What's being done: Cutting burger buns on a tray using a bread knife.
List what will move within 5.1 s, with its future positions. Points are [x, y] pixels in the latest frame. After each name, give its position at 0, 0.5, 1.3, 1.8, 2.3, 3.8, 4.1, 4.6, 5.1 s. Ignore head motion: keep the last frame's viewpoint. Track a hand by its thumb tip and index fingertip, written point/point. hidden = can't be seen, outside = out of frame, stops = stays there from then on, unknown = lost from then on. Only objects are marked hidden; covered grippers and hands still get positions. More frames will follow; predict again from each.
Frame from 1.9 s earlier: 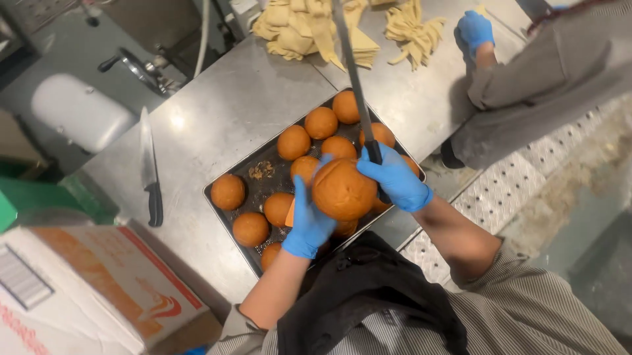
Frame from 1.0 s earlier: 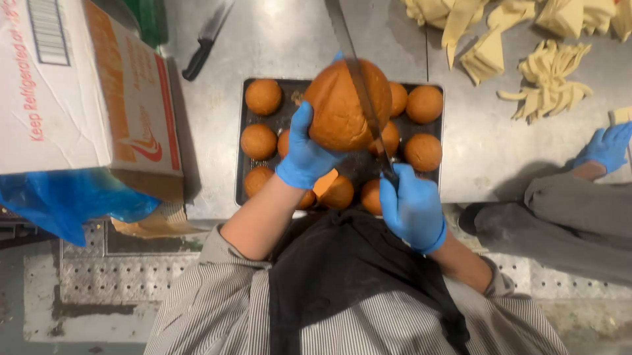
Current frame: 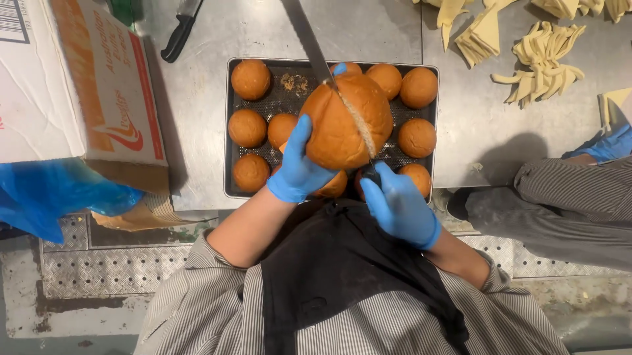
long serrated bread knife: [334, 89] [344, 98] [336, 100] [310, 114] [338, 104] [346, 96] [400, 95] [408, 89] [451, 69]
round burger bun: [347, 121] [313, 107] [334, 114] [315, 120] [308, 110] [291, 80] [295, 85] [292, 69] [292, 69]
round burger bun: [346, 69] [346, 69] [346, 69] [346, 69] [346, 69] [346, 69] [346, 69] [356, 84] [407, 115]
left hand: [302, 118]/[341, 97] [262, 97]/[317, 73] [297, 110]/[339, 93] [275, 101]/[329, 92] [277, 109]/[315, 78] [277, 76]/[275, 71] [312, 109]/[299, 70] [357, 108]/[346, 63] [396, 139]/[382, 82]
right hand: [364, 182]/[369, 180] [378, 182]/[382, 182] [367, 189]/[376, 183] [387, 190]/[396, 181] [368, 181]/[369, 177] [374, 160]/[381, 164] [412, 165]/[419, 173] [407, 164]/[410, 169] [412, 127]/[409, 131]

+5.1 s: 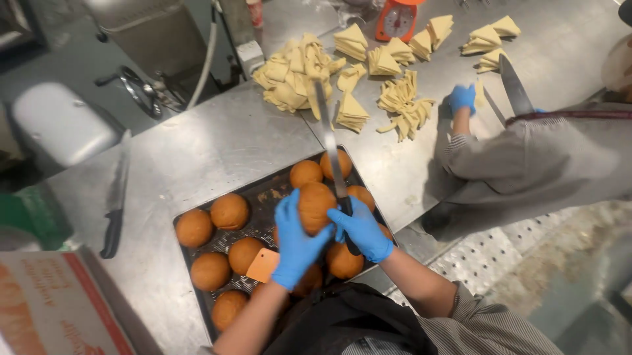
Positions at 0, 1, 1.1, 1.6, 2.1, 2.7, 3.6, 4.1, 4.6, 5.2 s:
long serrated bread knife: [333, 158] [263, 173] [266, 174] [251, 194] [253, 210] [262, 195] [230, 224] [241, 222] [253, 219] [255, 214]
round burger bun: [316, 207] [245, 212] [258, 225] [246, 215] [247, 242] [221, 238] [225, 238] [215, 242] [240, 228] [253, 223]
left hand: [326, 223]/[291, 190] [221, 214]/[254, 175] [238, 223]/[260, 180] [234, 218]/[264, 192] [222, 238]/[251, 198] [191, 242]/[221, 193] [199, 255]/[232, 214] [178, 255]/[229, 210] [211, 249]/[234, 209] [222, 239]/[251, 209]
right hand: [331, 209]/[333, 211] [327, 254]/[324, 239] [326, 256]/[324, 241] [320, 262]/[321, 251] [322, 275]/[321, 263] [326, 273]/[319, 261] [312, 279]/[317, 268] [331, 272]/[329, 260] [305, 274]/[302, 265] [306, 271]/[306, 266]

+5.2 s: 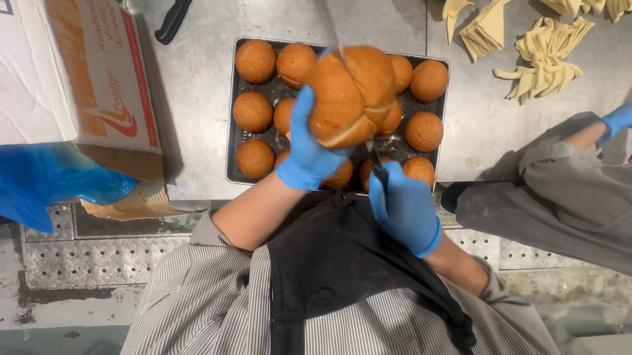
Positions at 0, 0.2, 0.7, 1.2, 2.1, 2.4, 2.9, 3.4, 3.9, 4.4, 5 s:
long serrated bread knife: [354, 87] [349, 78] [405, 83] [440, 101] [478, 96] [458, 113] [389, 82] [369, 100] [371, 91] [402, 112] [379, 91]
round burger bun: [352, 97] [360, 106] [337, 73] [331, 74] stops
round burger bun: [400, 73] [400, 73] [400, 73] [400, 73] [389, 89] [398, 113] [357, 105] [363, 99] [381, 117] [363, 112] [371, 105]
left hand: [310, 95]/[351, 79] [314, 96]/[355, 81] [331, 64]/[320, 51] [373, 97]/[376, 61] [385, 75]/[387, 71] [379, 95]/[401, 89] [315, 90]/[364, 55] [332, 107]/[369, 83] [336, 111]/[376, 88] [327, 91]/[379, 65] [334, 100]/[376, 77]
right hand: [372, 178]/[375, 173] [368, 180]/[373, 172] [410, 154]/[414, 150] [435, 160]/[441, 160] [442, 139]/[445, 135] [432, 123]/[436, 111] [402, 188]/[401, 177] [391, 188]/[396, 188] [382, 196]/[392, 197] [408, 199]/[416, 200] [397, 191]/[407, 185]

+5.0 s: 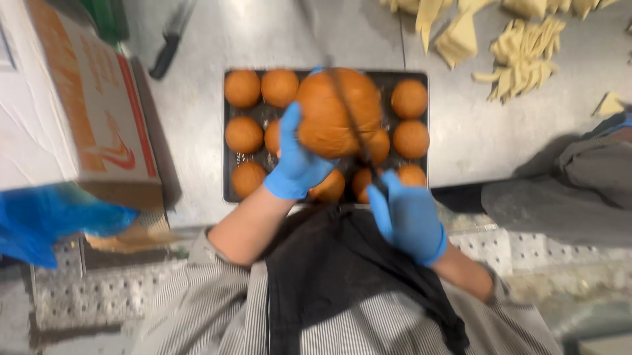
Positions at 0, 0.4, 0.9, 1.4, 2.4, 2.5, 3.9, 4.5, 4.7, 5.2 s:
long serrated bread knife: [343, 99] [331, 106] [363, 110] [365, 99] [368, 110] [368, 101] [540, 110] [454, 67] [364, 86] [353, 90]
round burger bun: [339, 112] [336, 117] [311, 105] [353, 126] [368, 109] [369, 103] [365, 89] stops
round burger bun: [409, 99] [409, 99] [409, 99] [409, 99] [409, 99] [409, 99] [433, 135] [342, 117] [332, 108] [353, 130]
left hand: [300, 110]/[340, 88] [300, 110]/[344, 92] [259, 99]/[317, 70] [311, 123]/[347, 98] [334, 91]/[369, 88] [343, 93]/[372, 91] [446, 150]/[462, 98] [296, 97]/[349, 87] [264, 89]/[339, 64] [306, 131]/[351, 103]
right hand: [372, 189]/[380, 183] [365, 196]/[372, 191] [395, 209]/[396, 201] [367, 192]/[373, 185] [367, 183]/[373, 184] [370, 180]/[374, 178] [469, 148]/[468, 146] [423, 151]/[417, 147] [386, 180]/[389, 176] [383, 187]/[389, 185]

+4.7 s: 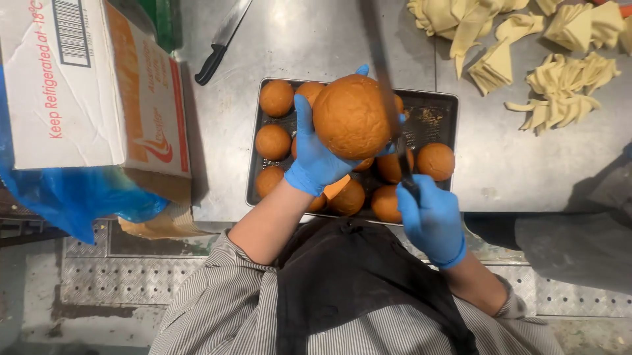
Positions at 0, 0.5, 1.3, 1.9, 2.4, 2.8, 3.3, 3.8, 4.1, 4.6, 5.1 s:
long serrated bread knife: [387, 99] [377, 102] [355, 102] [384, 107] [364, 115] [350, 121] [401, 121] [385, 111] [380, 112] [396, 113] [509, 142]
round burger bun: [354, 117] [377, 140] [377, 145] [373, 129] [374, 146] [377, 156] [348, 126] [380, 139] [384, 142] [403, 129] [429, 104]
left hand: [295, 93]/[366, 76] [328, 135]/[374, 113] [334, 138]/[377, 122] [327, 116]/[371, 104] [328, 133]/[364, 112] [329, 144]/[367, 118] [305, 126]/[351, 83] [344, 136]/[374, 109] [344, 132]/[376, 120] [366, 118]/[401, 110] [421, 102]/[418, 83]
right hand: [401, 189]/[403, 186] [397, 196]/[403, 194] [392, 201]/[394, 193] [407, 204]/[413, 205] [391, 207]/[399, 201] [389, 212]/[400, 210] [414, 208]/[415, 204] [392, 200]/[398, 199] [389, 207]/[397, 207] [400, 196]/[408, 197] [482, 206]/[485, 211]

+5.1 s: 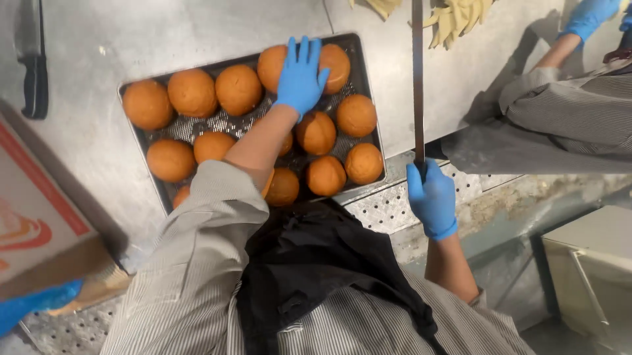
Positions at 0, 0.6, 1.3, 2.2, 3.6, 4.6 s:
long serrated bread knife: [419, 89] [413, 109] [229, 138] [374, 157] [311, 82] [165, 175]
round burger bun: [328, 68] [347, 67] [296, 105] stops
round burger bun: [171, 160] [171, 160] [170, 192] hidden [263, 194] [95, 233]
orange plastic scraper: [268, 183] [268, 183] [241, 208] [298, 207] [306, 221] [306, 221]
left hand: [323, 61]/[314, 38] [342, 99]/[328, 52] [198, 201]/[161, 173] [245, 185]/[224, 154] [272, 220]/[265, 189] [5, 264]/[82, 172]
right hand: [410, 165]/[414, 167] [410, 171]/[415, 176] [264, 187]/[273, 181] [319, 202]/[328, 208] [303, 182]/[302, 171] [224, 268]/[220, 254]

